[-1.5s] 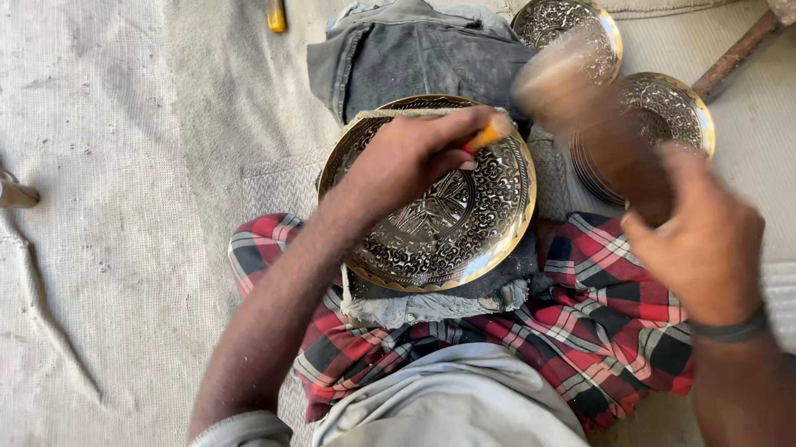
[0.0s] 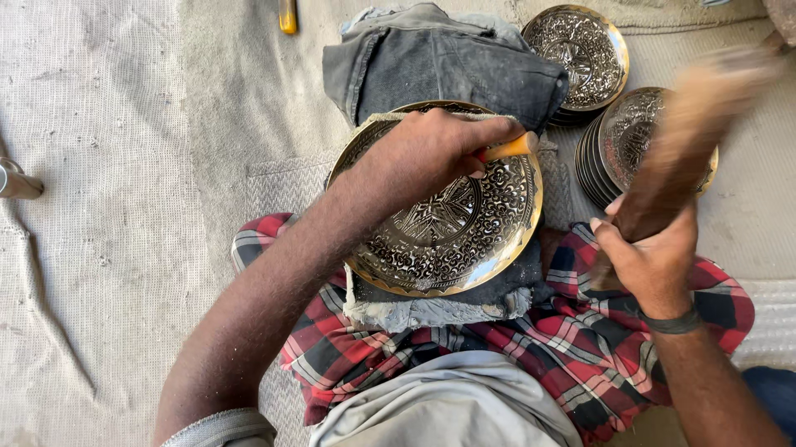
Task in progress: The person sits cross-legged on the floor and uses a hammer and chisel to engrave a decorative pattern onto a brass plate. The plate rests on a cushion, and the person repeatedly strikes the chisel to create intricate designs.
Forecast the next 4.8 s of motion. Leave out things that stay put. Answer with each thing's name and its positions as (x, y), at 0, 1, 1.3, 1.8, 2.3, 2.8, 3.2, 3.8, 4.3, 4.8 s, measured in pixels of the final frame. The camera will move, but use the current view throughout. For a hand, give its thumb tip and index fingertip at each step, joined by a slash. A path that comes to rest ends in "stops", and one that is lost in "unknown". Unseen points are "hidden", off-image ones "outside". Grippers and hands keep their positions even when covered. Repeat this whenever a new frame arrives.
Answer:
chisel with orange and red handle: (507, 149) (497, 151) (493, 151) (488, 155) (494, 142) (509, 146) (519, 150) (514, 159) (510, 169) (510, 178)
wooden block mallet: (678, 155) (666, 138) (586, 168) (665, 175) (594, 214) (700, 158) (694, 174) (667, 183) (589, 203) (644, 206)
left hand: (483, 159)/(518, 127) (477, 168)/(511, 121) (476, 174)/(507, 126) (473, 178)/(497, 134) (491, 173)/(506, 116) (497, 173)/(515, 126) (495, 167)/(524, 133) (499, 175)/(536, 135) (493, 184)/(529, 150) (486, 195)/(525, 160)
right hand: (596, 217)/(640, 183) (598, 204)/(639, 168) (605, 213)/(642, 171) (600, 228)/(651, 184) (579, 259)/(609, 219) (630, 214)/(682, 175) (603, 235)/(637, 212) (592, 230)/(624, 210) (588, 246)/(622, 217) (580, 240)/(619, 220)

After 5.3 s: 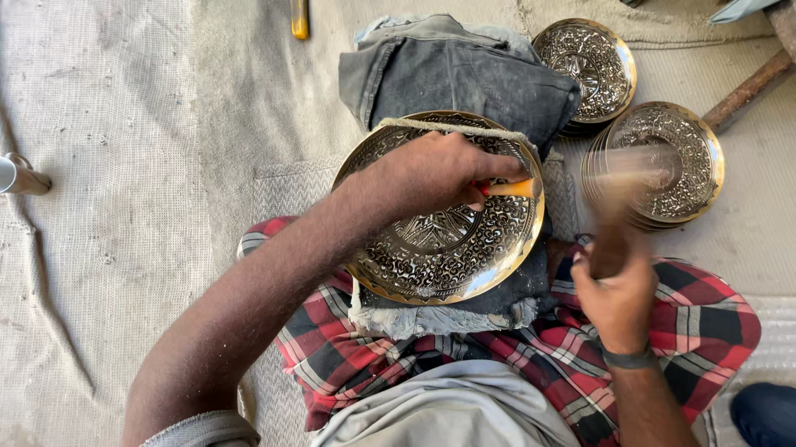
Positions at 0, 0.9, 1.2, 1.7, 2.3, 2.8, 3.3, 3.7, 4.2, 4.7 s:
large engraved brass plate: (438, 207) (438, 207) (438, 207) (438, 207) (454, 209) (452, 201) stops
chisel with orange and red handle: (509, 189) (494, 195) (466, 154) (388, 53) (436, 61) (453, 146) (467, 141) (469, 137) stops
wooden block mallet: (616, 217) (592, 227) (597, 268) (546, 376) (546, 376) (554, 364) (776, 128) (601, 124) (694, 85) (588, 132)
thin beige rope: (448, 127) (448, 127) (448, 127) (455, 128) (468, 123) (420, 118) stops
left hand: (487, 204)/(523, 173) (474, 209)/(510, 177) (460, 176)/(485, 133) (388, 84)/(390, 41) (426, 84)/(426, 44) (463, 178)/(456, 126) (467, 176)/(464, 120) (470, 173)/(469, 115) stops
right hand: (574, 261)/(608, 235) (583, 270)/(617, 240) (570, 306)/(590, 272) (569, 253)/(577, 226) (550, 161)/(551, 145) (529, 349)/(546, 300) (663, 215)/(758, 146) (651, 193)/(691, 100) (648, 192)/(703, 94) (655, 193)/(685, 100)

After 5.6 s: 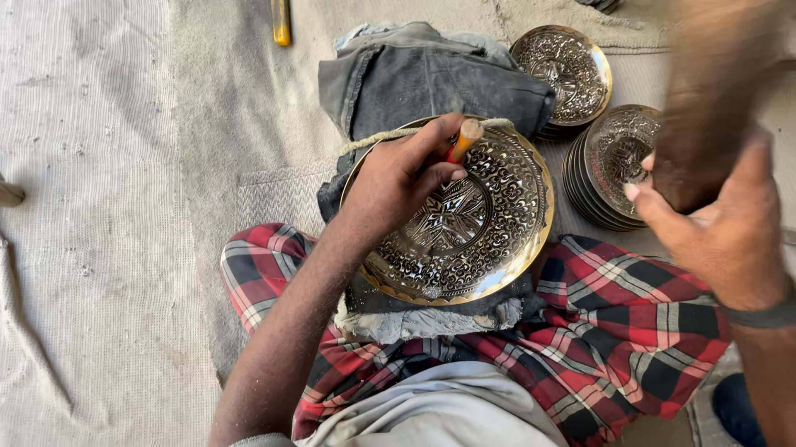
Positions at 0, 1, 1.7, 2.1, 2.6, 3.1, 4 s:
chisel with orange and red handle: (463, 143) (461, 146) (455, 134) (457, 133) (459, 137) (447, 147) (478, 140)
wooden block mallet: (711, 106) (582, 163) (716, 98) (680, 119) (592, 143) (645, 141) (647, 141)
left hand: (462, 176)/(461, 117) (457, 175)/(463, 121) (457, 163)/(453, 111) (456, 165)/(454, 113) (458, 169)/(457, 113) (462, 170)/(449, 114) (476, 173)/(485, 115)
right hand: (630, 186)/(675, 99) (640, 228)/(650, 144) (641, 159)/(670, 115) (645, 184)/(648, 126) (641, 190)/(668, 101) (608, 228)/(659, 155) (639, 219)/(660, 147)

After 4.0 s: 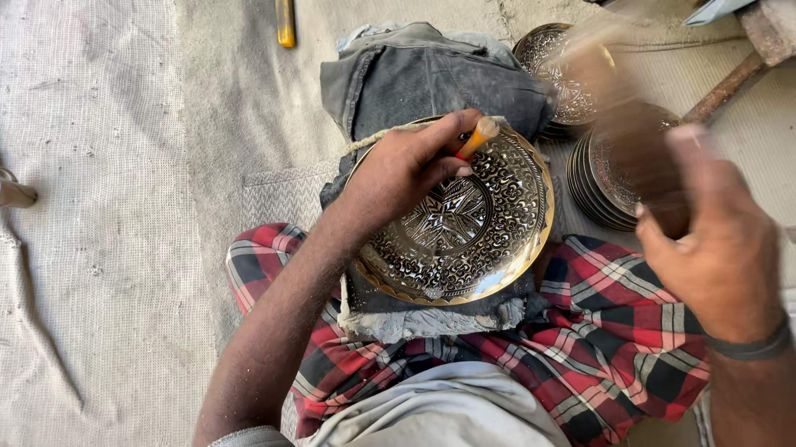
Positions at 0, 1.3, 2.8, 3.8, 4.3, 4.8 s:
chisel with orange and red handle: (474, 142) (438, 144) (426, 151) (424, 148) (457, 140) (459, 142)
wooden block mallet: (634, 143) (625, 181) (550, 119) (562, 107) (615, 105) (617, 112)
left hand: (472, 175)/(480, 117) (438, 172)/(438, 119) (441, 167)/(413, 129) (442, 161)/(415, 120) (458, 171)/(451, 119) (457, 169)/(457, 118)
right hand: (639, 220)/(656, 146) (593, 236)/(615, 176) (646, 158)/(630, 64) (652, 165)/(654, 95) (647, 163)/(673, 102) (650, 171)/(666, 99)

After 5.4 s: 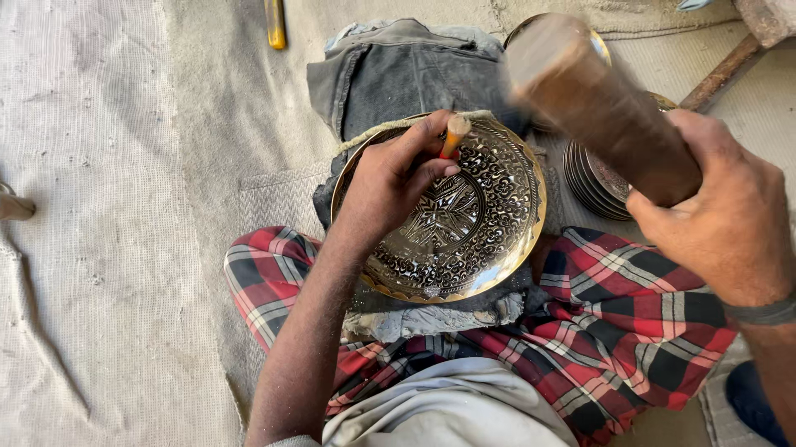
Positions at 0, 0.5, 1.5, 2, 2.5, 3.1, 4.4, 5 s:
chisel with orange and red handle: (453, 139) (416, 135) (474, 163) (476, 163) (474, 168) (477, 171) (478, 179) (480, 182)
wooden block mallet: (609, 118) (631, 142) (647, 170) (612, 178) (615, 176) (586, 190) (580, 200) (586, 209)
left hand: (455, 169)/(451, 111) (439, 156)/(421, 107) (468, 193)/(481, 143) (466, 193)/(482, 142) (464, 193)/(485, 145) (462, 193)/(492, 149) (462, 201)/(499, 159) (457, 205)/(492, 166)
right hand: (639, 189)/(644, 127) (592, 218)/(625, 172) (596, 230)/(630, 187) (589, 229)/(620, 199) (592, 234)/(628, 188) (587, 246)/(617, 211) (572, 247)/(603, 216) (576, 249)/(604, 230)

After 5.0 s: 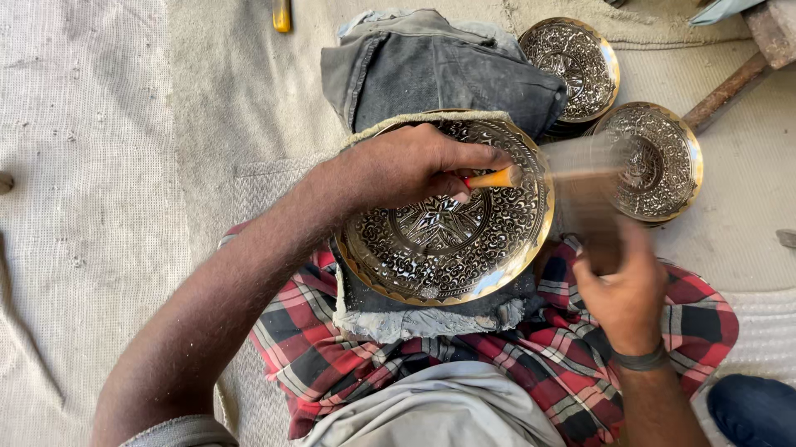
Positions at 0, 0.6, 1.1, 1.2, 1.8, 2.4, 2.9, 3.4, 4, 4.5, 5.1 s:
large engraved brass plate: (444, 207) (451, 207) (465, 203) (464, 197) (460, 196) (460, 196) (460, 196) (460, 196) (465, 199) (452, 202) (437, 206)
chisel with orange and red handle: (494, 179) (426, 155) (442, 171) (446, 163) (451, 164) (456, 159) (456, 164) (462, 166) (364, 78) (375, 70) (441, 81)
wooden block mallet: (593, 211) (602, 170) (628, 124) (643, 122) (639, 136) (594, 162) (570, 175) (601, 174) (649, 121) (591, 183) (598, 189)
thin beige rope: (429, 117) (429, 117) (429, 117) (429, 117) (429, 117) (429, 117) (429, 117) (429, 117) (429, 117) (400, 97) (461, 110)
left hand: (469, 201)/(507, 163) (431, 159)/(428, 119) (446, 196)/(437, 142) (448, 193)/(443, 140) (448, 190)/(453, 141) (452, 191)/(458, 140) (453, 194)/(464, 146) (451, 196)/(464, 149) (372, 114)/(363, 59) (366, 105)/(376, 61) (425, 102)/(442, 65)
right hand: (581, 251)/(610, 233) (542, 227)/(575, 193) (561, 200)/(600, 156) (571, 208)/(609, 167) (615, 199)/(640, 153) (604, 214)/(642, 171) (606, 215)/(634, 175) (604, 225)/(636, 198) (572, 195)/(599, 170) (532, 233)/(558, 198) (531, 235)/(550, 201)

